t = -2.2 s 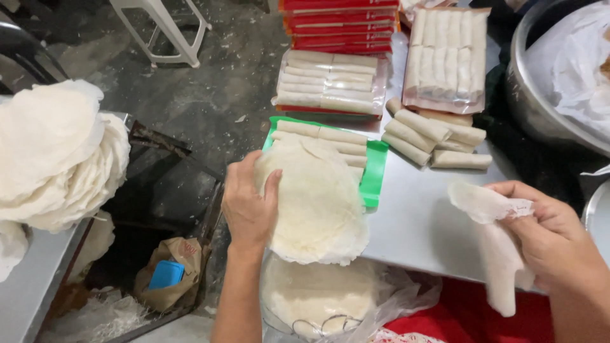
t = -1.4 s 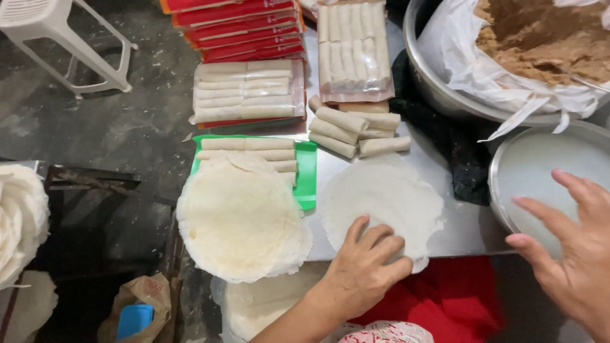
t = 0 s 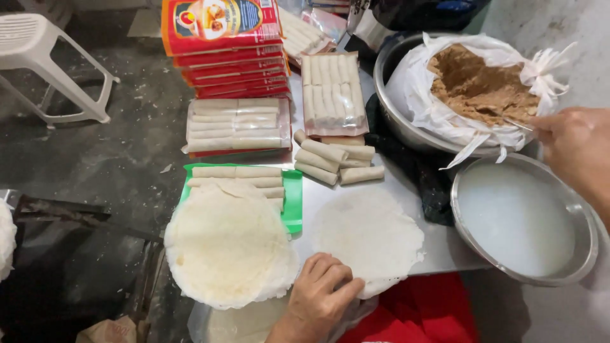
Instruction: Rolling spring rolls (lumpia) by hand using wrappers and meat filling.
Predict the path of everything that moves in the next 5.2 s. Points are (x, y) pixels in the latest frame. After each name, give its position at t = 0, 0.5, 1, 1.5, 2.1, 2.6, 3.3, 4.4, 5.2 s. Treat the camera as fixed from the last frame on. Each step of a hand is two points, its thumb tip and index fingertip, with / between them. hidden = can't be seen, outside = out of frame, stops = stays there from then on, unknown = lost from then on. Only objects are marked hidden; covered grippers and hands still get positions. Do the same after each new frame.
metal fork: (519, 124) (496, 79) (474, 91) (485, 98) (497, 100) (503, 104) (494, 98) (406, 263) (387, 258)
left hand: (364, 278)/(357, 284) (372, 280)/(354, 285) (369, 280)/(355, 284) (366, 279)/(354, 282) (367, 284)/(355, 285) (375, 290)/(356, 287) (356, 275)/(359, 282) (351, 274)/(355, 282) (344, 273)/(355, 280)
right hand: (535, 128)/(524, 125) (561, 71)/(533, 72) (528, 99)/(485, 89) (540, 93)/(519, 97) (556, 96)/(524, 96) (552, 103)/(529, 103) (521, 93)/(516, 94) (454, 284)/(428, 263) (436, 273)/(412, 255)

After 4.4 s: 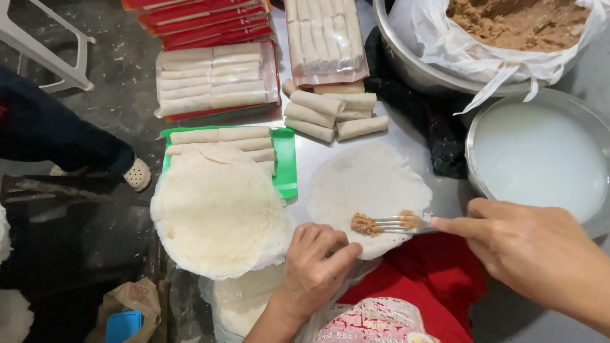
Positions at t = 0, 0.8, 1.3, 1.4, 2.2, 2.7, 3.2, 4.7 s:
metal fork: (412, 223) (390, 220) (414, 225) (410, 225) (399, 224) (396, 218) (558, 15) (546, 32)
left hand: (349, 239)/(355, 246) (343, 237)/(355, 244) (342, 240)/(351, 248) (344, 239)/(351, 248) (341, 238)/(350, 247) (341, 238)/(350, 247) (367, 235)/(359, 240) (376, 218)/(374, 218)
right hand: (464, 240)/(435, 220) (445, 231)/(419, 213) (467, 243)/(441, 220) (464, 248)/(437, 224) (449, 232)/(426, 218) (447, 214)/(426, 211) (580, 34)/(573, 28) (396, 214)/(383, 210)

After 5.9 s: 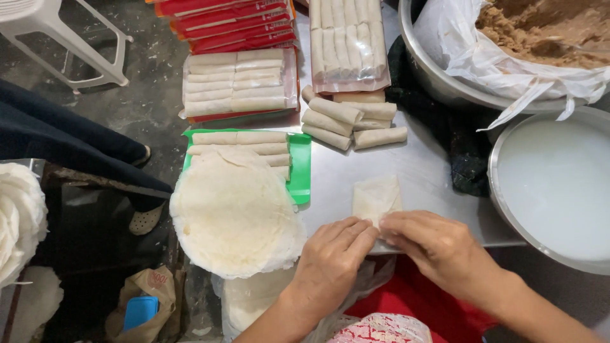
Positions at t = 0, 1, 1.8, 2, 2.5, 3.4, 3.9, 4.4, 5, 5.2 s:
thin white wrapper / spring roll: (376, 205) (379, 203) (379, 193) (381, 189) (380, 181) (366, 195) (368, 185) stops
red and clear spring roll packet: (239, 82) (239, 82) (239, 82) (239, 82) (239, 82) (239, 82) (239, 82) (236, 82) (264, 147) (279, 171)
pale spring roll: hidden hidden hidden hidden hidden hidden hidden (236, 63) (237, 142) (266, 162)
left hand: (366, 236)/(374, 231) (357, 210)/(365, 215) (361, 197)/(360, 196) (361, 192)/(362, 193) (359, 185)/(362, 171) (347, 250)/(351, 220) (297, 257)/(302, 241) (281, 223)/(274, 185) (247, 158)/(257, 129) (264, 189)/(265, 155)
right hand: (391, 240)/(383, 223) (395, 220)/(382, 212) (394, 197)/(388, 199) (395, 193)/(388, 193) (388, 186)/(386, 178) (355, 212)/(353, 171) (382, 120)/(371, 105) (272, 60)/(268, 40) (307, 138)/(306, 81) (365, 171)/(367, 149)

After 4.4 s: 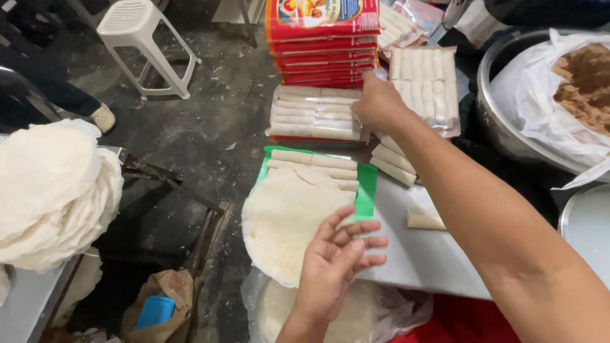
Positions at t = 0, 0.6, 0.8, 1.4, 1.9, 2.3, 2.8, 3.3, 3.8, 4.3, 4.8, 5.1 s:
red and clear spring roll packet: (318, 114) (347, 173) (350, 197) (352, 235) (337, 242) (298, 238) (321, 243) (341, 253) (317, 251) (322, 250) stops
pale spring roll: (338, 101) (369, 164) (379, 185) (399, 216) (399, 243) (458, 177) (470, 198) (470, 198) (459, 202) (465, 181) (457, 175) (457, 175)
left hand: (362, 242)/(355, 207) (342, 180)/(345, 157) (349, 209)/(345, 180) (362, 247)/(349, 216) (351, 247)/(328, 218) (313, 240)/(293, 218) (333, 244)/(314, 219) (359, 261)/(337, 231) (347, 253)/(327, 225) (347, 252)/(324, 223) (342, 252)/(313, 223) (343, 252)/(313, 222)
right hand: (362, 102)/(358, 85) (407, 171)/(412, 125) (449, 209)/(453, 190) (420, 258)/(420, 248) (413, 258)/(412, 245) (476, 181)/(473, 178) (461, 233)/(445, 228) (414, 312)/(377, 258) (442, 260)/(419, 234) (441, 233)/(429, 211) (448, 236)/(441, 222) (448, 221)/(438, 212)

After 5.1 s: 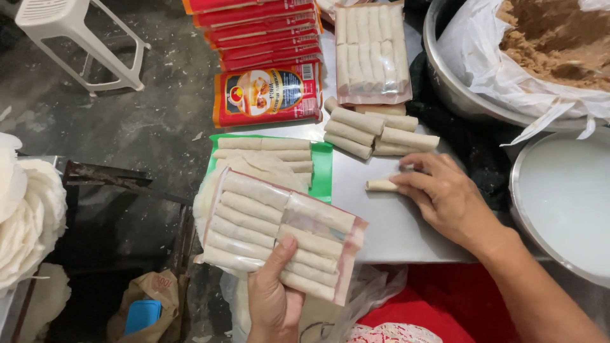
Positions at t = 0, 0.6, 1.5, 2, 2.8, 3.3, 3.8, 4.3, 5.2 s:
thin white wrapper / spring roll: (388, 185) (392, 225) (348, 234) (379, 241) hidden hidden hidden hidden hidden
small stack of round cream wrappers: (243, 171) (243, 171) (243, 171) (243, 171) (243, 171) (243, 171) (243, 171) (243, 171) (268, 232)
red and clear spring roll packet: (282, 235) (280, 233) (303, 236) (350, 249) (403, 209) (353, 121) (265, 84) (266, 86) (261, 84)
left hand: (291, 238)/(264, 209) (288, 236)/(268, 209) (312, 240)/(299, 215) (347, 246)/(344, 222) (425, 247)/(388, 170) (317, 71)/(314, 87) (215, 80)/(208, 77) (205, 84)/(196, 74) (228, 273)/(227, 268)
right hand: (402, 188)/(392, 180) (412, 232)/(404, 225) (380, 256)/(376, 240) (438, 255)/(430, 247) (430, 187)/(442, 166) (441, 203)/(438, 178) (430, 207)/(425, 201) (430, 207)/(427, 199) (313, 269)/(308, 275)

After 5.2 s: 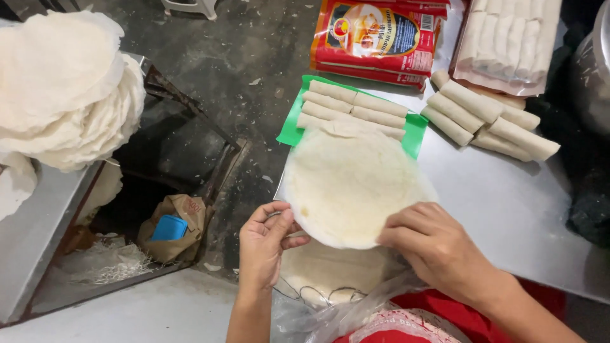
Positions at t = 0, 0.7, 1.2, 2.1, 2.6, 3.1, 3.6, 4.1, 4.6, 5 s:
small stack of round cream wrappers: (355, 186) (403, 204) (421, 204) (426, 213) (413, 227) (407, 222) (410, 216) (408, 217) (411, 205) (413, 214)
left hand: (291, 213)/(289, 209) (356, 233)/(328, 200) (360, 236)/(327, 195) (390, 243)/(364, 186) (392, 231)/(387, 188) (362, 220)/(365, 186) (383, 195)/(393, 166) (387, 198)/(397, 151) (380, 165)/(386, 163) (410, 175)/(422, 174)
right hand: (393, 235)/(382, 240) (432, 228)/(427, 222) (389, 245)/(385, 245) (409, 226)/(403, 214) (411, 237)/(415, 208) (471, 194)/(470, 191) (407, 214)/(424, 180) (430, 178)/(427, 180) (471, 181)/(471, 177) (436, 179)/(448, 173)

